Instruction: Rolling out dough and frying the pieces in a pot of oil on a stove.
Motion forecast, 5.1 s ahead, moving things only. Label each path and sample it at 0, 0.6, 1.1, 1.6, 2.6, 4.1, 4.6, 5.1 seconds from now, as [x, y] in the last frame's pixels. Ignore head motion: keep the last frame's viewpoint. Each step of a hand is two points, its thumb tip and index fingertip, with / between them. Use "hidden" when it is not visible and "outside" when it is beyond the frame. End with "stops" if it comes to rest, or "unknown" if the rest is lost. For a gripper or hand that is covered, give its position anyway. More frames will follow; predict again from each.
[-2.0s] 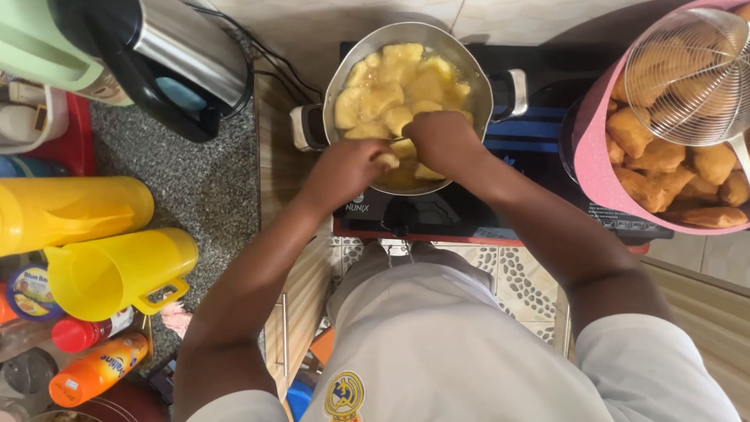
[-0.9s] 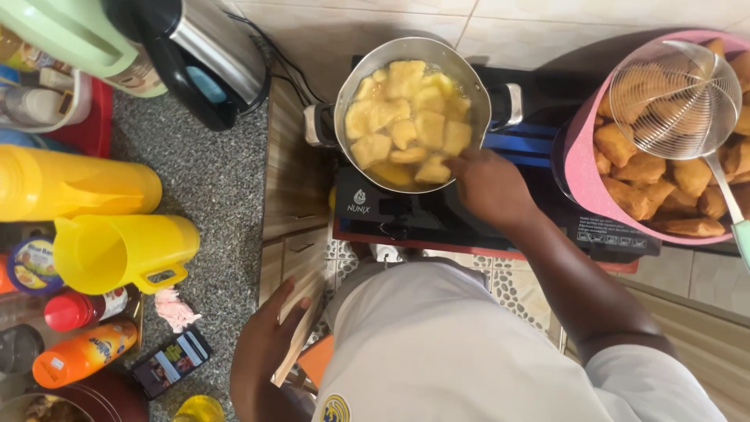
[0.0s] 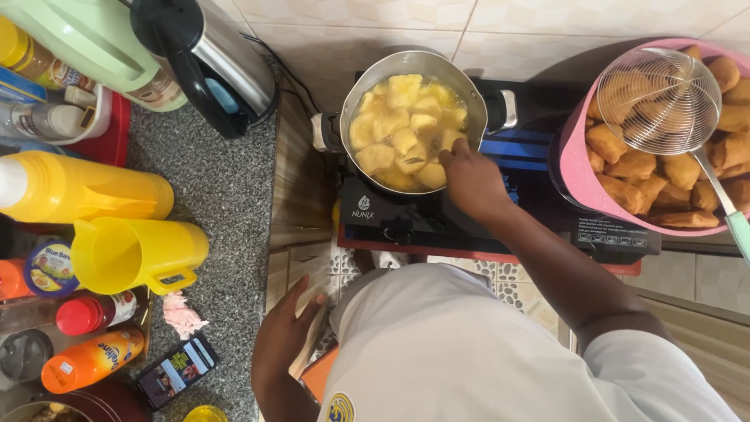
metal fork: [422, 158] hidden hidden hidden hidden hidden hidden [221, 168]
left hand: [321, 296]/[307, 278] [324, 298]/[309, 279] [326, 296]/[311, 277] [323, 298]/[308, 280] [317, 297]/[304, 278] [297, 299]/[287, 279] [250, 298]/[238, 299] [181, 276]/[159, 281]
right hand: [464, 175]/[452, 169] [468, 119]/[458, 109] [467, 100]/[461, 91] [488, 92]/[485, 84] [485, 76]/[473, 72] [477, 123]/[467, 109] [387, 142]/[370, 131] [234, 202]/[220, 183]

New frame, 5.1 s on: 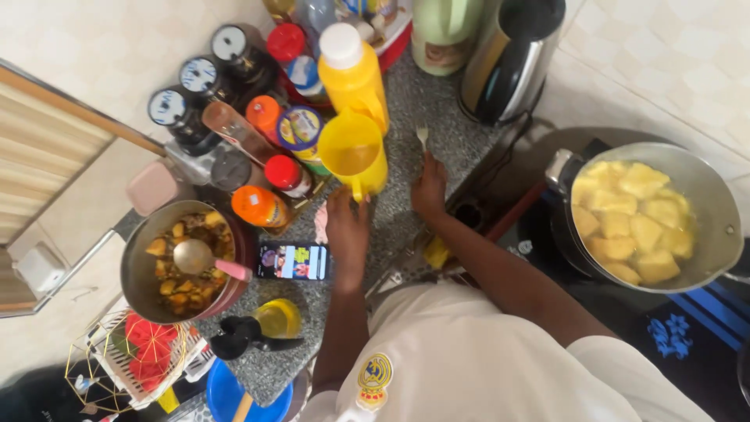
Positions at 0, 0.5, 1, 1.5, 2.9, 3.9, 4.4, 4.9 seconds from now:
metal fork: [423, 141] [403, 125] [415, 167] stops
yellow plastic jug: [354, 155] [351, 164] [349, 171] [364, 147] [374, 131] stops
yellow thermos flask with white cap: [353, 80] [353, 80] [354, 87] [387, 55] [404, 70] stops
crumpled pink cloth: [321, 223] [321, 223] [321, 223] [321, 223] [349, 180] [547, 290] hidden hidden
left hand: [367, 198]/[350, 190] [335, 202]/[334, 197] [338, 204]/[330, 196] [353, 177]/[346, 170] [349, 185]/[346, 178] [532, 272]/[561, 263] [543, 311]/[585, 302] [411, 362]/[403, 355]
right hand: [422, 172]/[426, 151] [399, 133]/[402, 120] [353, 114]/[376, 119] [384, 77]/[401, 91] [432, 199]/[433, 191] [557, 295]/[544, 253] [578, 372]/[551, 352] [615, 402]/[624, 414]

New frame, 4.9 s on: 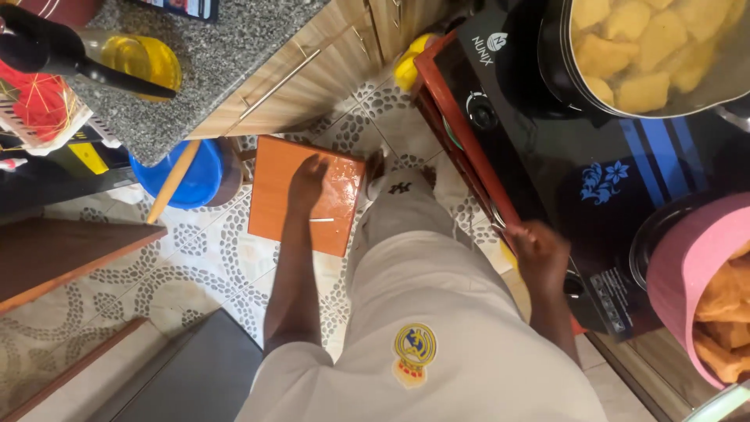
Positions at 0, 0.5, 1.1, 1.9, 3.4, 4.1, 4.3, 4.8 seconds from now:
crumpled pink cloth: hidden hidden hidden hidden [485, 124] [519, 207] [535, 231] [581, 235]
orange square wooden stool: [305, 196] [305, 196] [294, 197] [270, 191] hidden hidden hidden hidden
left hand: [328, 161]/[323, 155] [324, 234]/[319, 237] [334, 238]/[330, 241] [325, 224]/[322, 227] [489, 122]/[507, 104] [521, 192]/[531, 181] [519, 223]/[541, 201] [516, 197]/[542, 171]
right hand: [506, 222]/[509, 234] [493, 218]/[498, 232] [489, 225]/[497, 241] [482, 215]/[487, 225] [481, 135]/[493, 128] [503, 201]/[534, 186] [535, 219]/[547, 215] [574, 231]/[585, 215]

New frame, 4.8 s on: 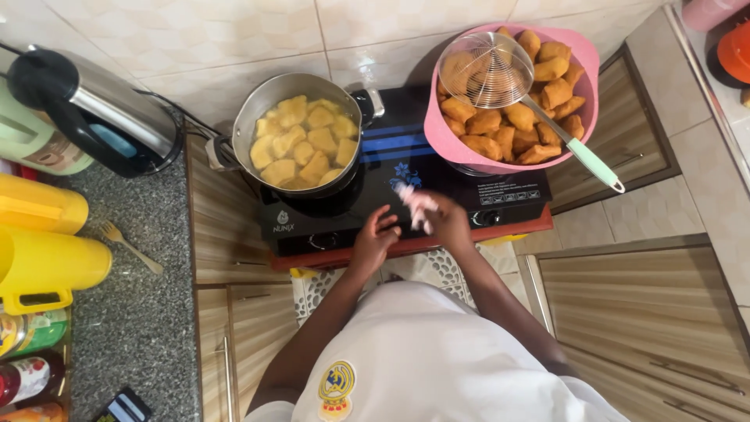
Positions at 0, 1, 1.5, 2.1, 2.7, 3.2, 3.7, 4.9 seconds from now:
crumpled pink cloth: [417, 206] [395, 114] [370, 96] [373, 154] [354, 197] [346, 195] [293, 209] [386, 180]
left hand: [399, 232]/[388, 208] [269, 293]/[269, 285] [262, 316]/[263, 311] [266, 301]/[266, 294] [263, 302]/[262, 293] [230, 295]/[233, 284] [173, 293]/[178, 284] [174, 289]/[181, 282]
right hand: [423, 206]/[414, 196] [410, 119]/[399, 108] [373, 100]/[369, 101] [376, 154]/[364, 147] [359, 208]/[353, 192] [351, 214]/[345, 194] [305, 223]/[296, 212] [393, 195]/[387, 174]

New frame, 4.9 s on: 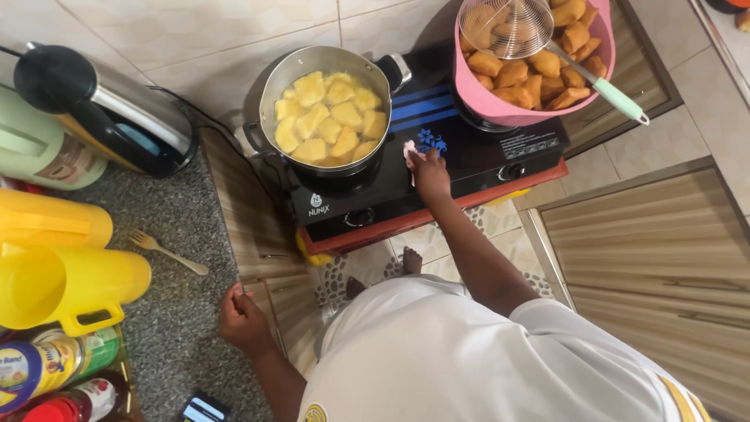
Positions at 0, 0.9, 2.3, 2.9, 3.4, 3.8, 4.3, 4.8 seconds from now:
crumpled pink cloth: [411, 154] [442, 96] [453, 134] [447, 142] [315, 193] [332, 198] [355, 204] [399, 202]
left hand: [234, 291]/[238, 284] [244, 290]/[243, 287] [246, 285]/[249, 280] [246, 289]/[249, 283] [245, 288]/[245, 282] [245, 291]/[250, 286] [244, 292]/[245, 286] [309, 290]/[315, 290]
right hand: [421, 168]/[411, 148] [416, 109]/[439, 100] [457, 144]/[445, 132] [452, 146]/[447, 142] [298, 234]/[316, 189] [256, 201]/[280, 164] [363, 216]/[348, 205] [405, 238]/[393, 217]

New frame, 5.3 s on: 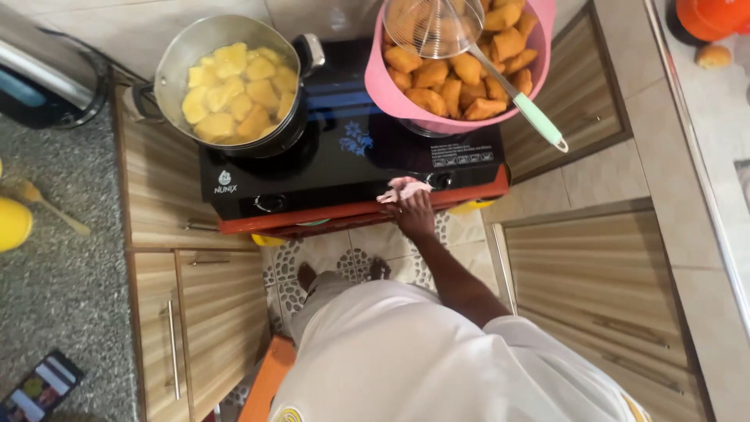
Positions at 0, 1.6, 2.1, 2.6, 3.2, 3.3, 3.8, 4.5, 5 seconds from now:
crumpled pink cloth: [403, 189] [565, 258] hidden hidden hidden hidden hidden hidden hidden
wire skimmer with mint green handle: [435, 23] [435, 23] [435, 23] [435, 4] outside outside [287, 81] [111, 251] outside
right hand: [391, 208]/[393, 184] [586, 273]/[578, 270] unknown

